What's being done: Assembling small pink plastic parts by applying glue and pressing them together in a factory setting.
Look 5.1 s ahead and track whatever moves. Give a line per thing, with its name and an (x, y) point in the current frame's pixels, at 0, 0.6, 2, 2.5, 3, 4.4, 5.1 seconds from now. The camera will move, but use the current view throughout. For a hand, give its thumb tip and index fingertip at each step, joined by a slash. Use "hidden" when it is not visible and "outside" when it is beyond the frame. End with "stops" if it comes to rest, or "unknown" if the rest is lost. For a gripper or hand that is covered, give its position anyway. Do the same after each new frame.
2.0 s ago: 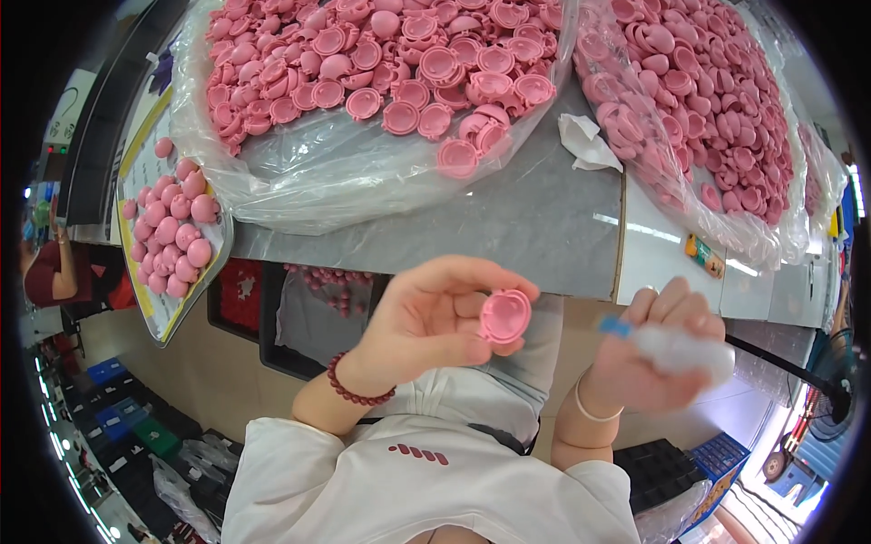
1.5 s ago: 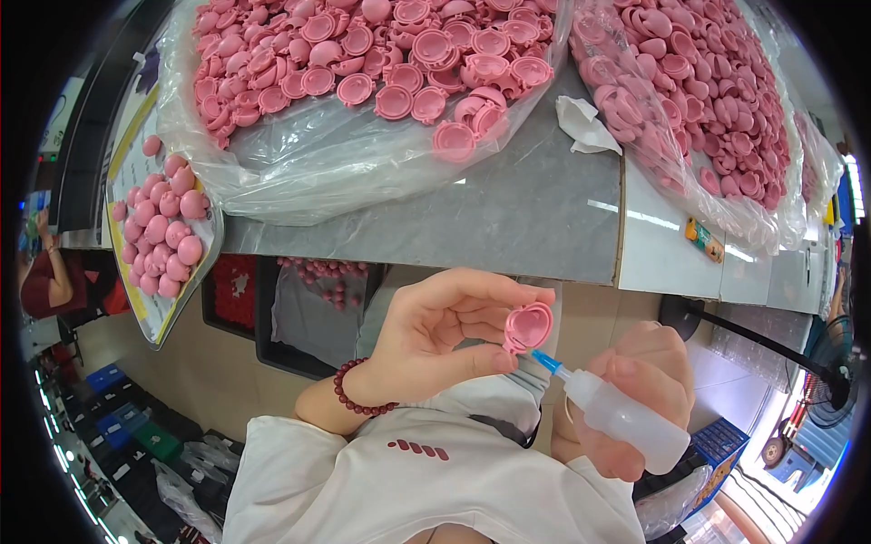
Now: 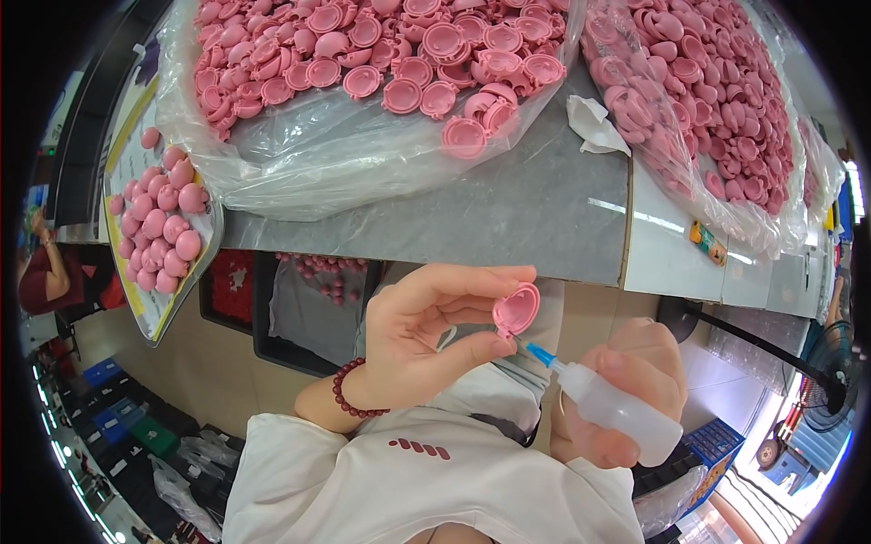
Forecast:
glue bottle with blue nozzle: (615, 411) (613, 163) (613, 163) (613, 163) (613, 163) (659, 205) (650, 213)
pink rimmed half shell: (516, 310) (511, 325) (509, 317) (535, 336) (544, 326) (496, 316) hidden
pink domed half shell: hidden hidden (644, 233) (548, 336) (554, 332) (494, 312) hidden
left hand: (514, 363)/(504, 285) (483, 353)/(504, 278) (504, 363)/(504, 280) (530, 364)/(538, 304) (540, 386)/(557, 297) (476, 353)/(516, 289) (212, 152)/(196, 138)
right hand: (603, 475)/(616, 358) (643, 187)/(686, 150) (650, 253)/(651, 219) (548, 338)/(559, 313) (542, 333)/(567, 324) (662, 210)/(660, 183) (644, 218)/(646, 186)

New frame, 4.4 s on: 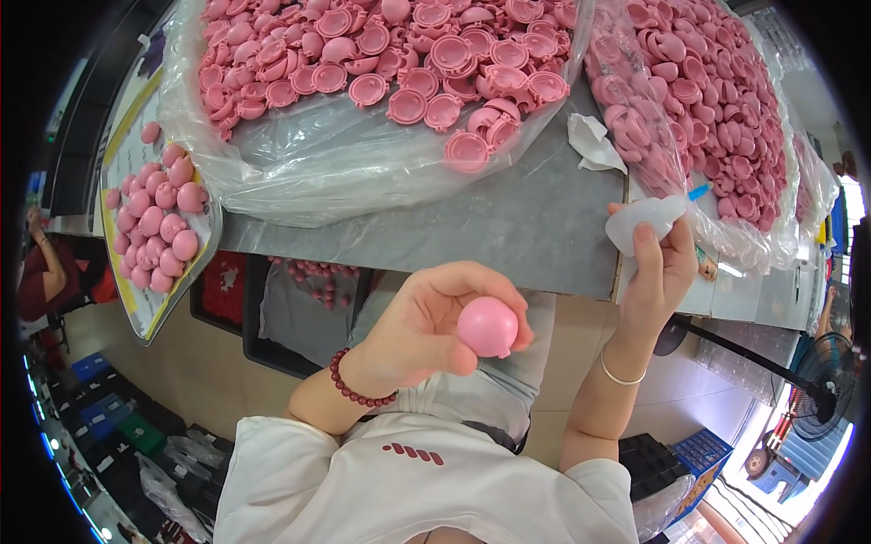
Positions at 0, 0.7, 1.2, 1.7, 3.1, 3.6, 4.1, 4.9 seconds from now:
glue bottle with blue nozzle: (646, 222) (637, 229) (642, 231) (651, 379) (625, 394) (592, 412) (606, 186) (605, 184)
pink rimmed half shell: hidden hidden hidden (510, 311) (508, 337) (490, 318) (485, 329) (482, 350)
left hand: (469, 363)/(507, 301) (212, 158)/(197, 143) (440, 135)/(431, 126) (502, 346)/(506, 297) (503, 381)/(498, 312) (491, 363)/(475, 297) (450, 353)/(488, 280) (449, 373)/(477, 296)
right hand: (650, 226)/(648, 199) (632, 233)/(635, 202) (636, 235)/(638, 203) (627, 447)/(636, 333) (600, 452)/(615, 342) (585, 476)/(594, 367) (604, 204)/(637, 173) (692, 195)/(692, 177)

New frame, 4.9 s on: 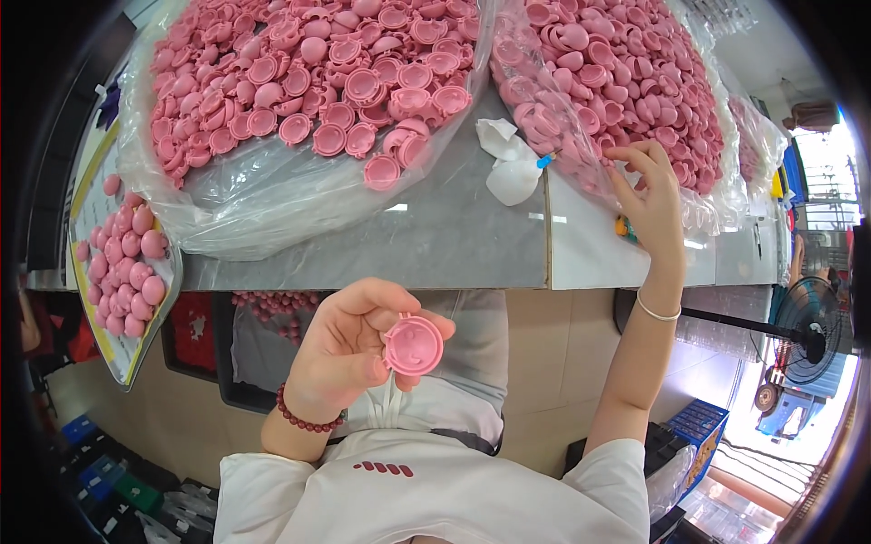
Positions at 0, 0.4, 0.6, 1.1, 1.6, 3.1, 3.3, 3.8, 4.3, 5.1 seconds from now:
pink rimmed half shell: (412, 345) (395, 336) (393, 333) (326, 280) (400, 311) hidden hidden (409, 356) hidden hidden
pink domed half shell: hidden (626, 154) (616, 224) (560, 265) (465, 331) hidden hidden (414, 356) hidden hidden
left hand: (382, 369)/(403, 298) (367, 359)/(388, 288) (371, 336)/(380, 292) (315, 275)/(337, 234) (403, 322)/(398, 280) (419, 325)/(407, 274) (412, 320)/(403, 292) (413, 324)/(409, 302) (373, 320)/(364, 301) (122, 247)/(105, 220)
right hand: (617, 173)/(615, 155) (651, 155)/(646, 151) (622, 210)/(620, 207) (552, 235)/(570, 229) (468, 353)/(471, 328) (446, 348)/(457, 329) (447, 355)/(452, 332) (440, 383)/(452, 373) (439, 387)/(448, 383) (596, 270)/(623, 249)

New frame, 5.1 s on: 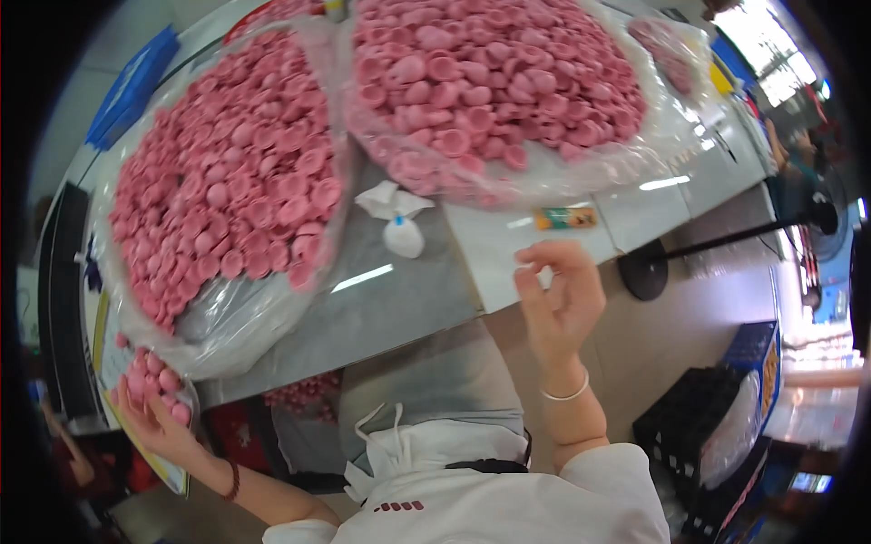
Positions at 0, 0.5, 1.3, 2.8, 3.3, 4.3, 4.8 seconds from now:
glue bottle with blue nozzle: (403, 237) (441, 251) (432, 369) (424, 416) (438, 424) (399, 232) (399, 232)
pink rimmed half shell: (257, 264) (243, 271) (379, 398) (382, 394) (367, 390) (369, 400) (357, 391)
pink domed half shell: hidden hidden hidden hidden hidden (518, 155) (496, 246)
left hand: (146, 394)/(126, 378) (254, 289)/(249, 266) (404, 423)/(377, 369) (397, 422)/(374, 373) (390, 420)/(354, 380) (387, 430)/(365, 379) (371, 422)/(358, 372)
right hand: (512, 280)/(527, 249) (437, 266)/(444, 240) (461, 380)/(452, 331) (447, 471)/(439, 373) (470, 476)/(451, 379) (523, 158)/(518, 133) (511, 250)/(489, 220)

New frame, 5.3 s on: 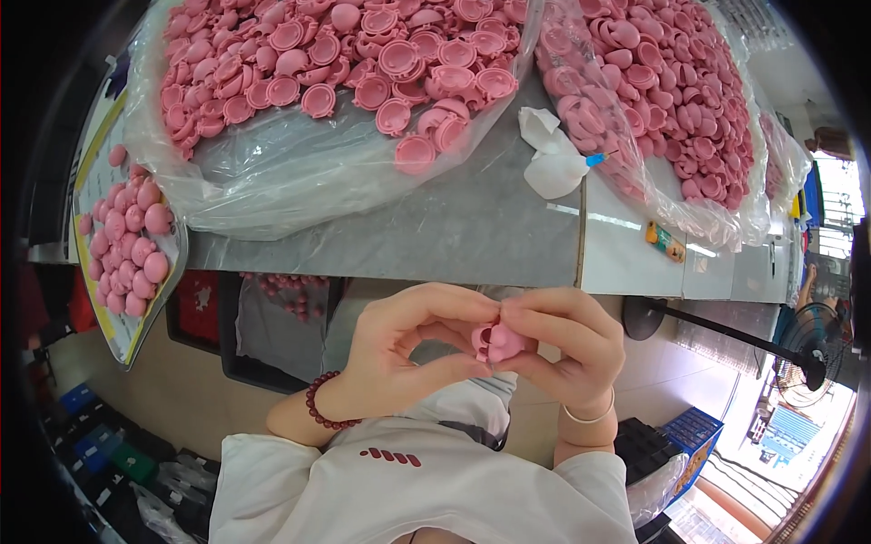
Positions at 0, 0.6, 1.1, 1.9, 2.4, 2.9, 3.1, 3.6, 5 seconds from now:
glue bottle with blue nozzle: (557, 171) (557, 171) (548, 167) (617, 217) (609, 220) (540, 291) (565, 325) (603, 286) (592, 379)
pink rimmed half shell: (486, 343) (477, 321) (405, 356) (359, 329) hidden hidden hidden hidden hidden
pink domed half shell: (505, 341) (481, 330) (410, 358) (362, 329) hidden hidden hidden hidden hidden
pink rimmed half shell: (318, 101) (318, 101) (318, 101) (318, 101) (318, 101) (478, 295) (484, 313) (464, 324) (485, 329)
left hand: (479, 365)/(488, 308) (485, 372)/(485, 293) (411, 402)/(431, 329) (382, 364)/(370, 299) (309, 149)/(312, 115) (462, 312)/(468, 299) (475, 348)/(479, 322) (469, 357)/(454, 287) (478, 370)/(476, 298)
right hand: (491, 369)/(509, 316) (526, 351)/(552, 325) (555, 200)/(586, 157) (622, 222)/(617, 198) (613, 225)/(612, 195) (556, 308)/(539, 249) (579, 345)/(558, 292) (563, 275)/(619, 240) (592, 436)/(573, 315)

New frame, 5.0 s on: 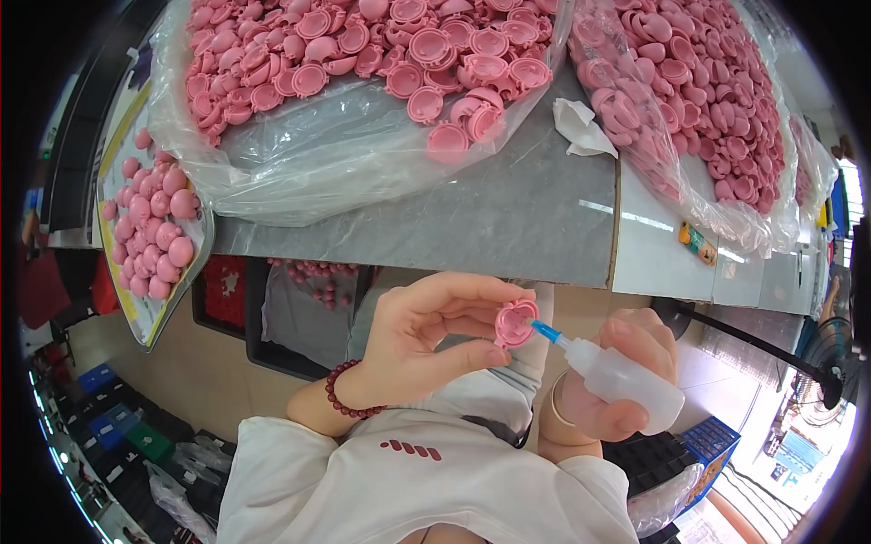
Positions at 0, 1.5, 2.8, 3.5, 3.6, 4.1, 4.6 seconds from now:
glue bottle with blue nozzle: (623, 382) (616, 176) stops
pink rimmed half shell: (516, 324) (482, 328) (487, 316) (515, 341) (517, 342) (524, 334) (512, 329)
pink domed half shell: hidden hidden (636, 239) (533, 339) (538, 339) (535, 339) (520, 336)
left hand: (507, 366)/(508, 292) (457, 355)/(482, 281) (473, 353)/(480, 273) (507, 369)/(520, 315) (511, 370)/(525, 316) (519, 383)/(533, 311) (519, 373)/(528, 300)
right hand: (617, 441)/(606, 314) (641, 188)/(681, 156) (642, 254)/(655, 219) (525, 354)/(544, 314) (525, 356)/(547, 317) (511, 364)/(551, 323) (561, 345)/(594, 342)

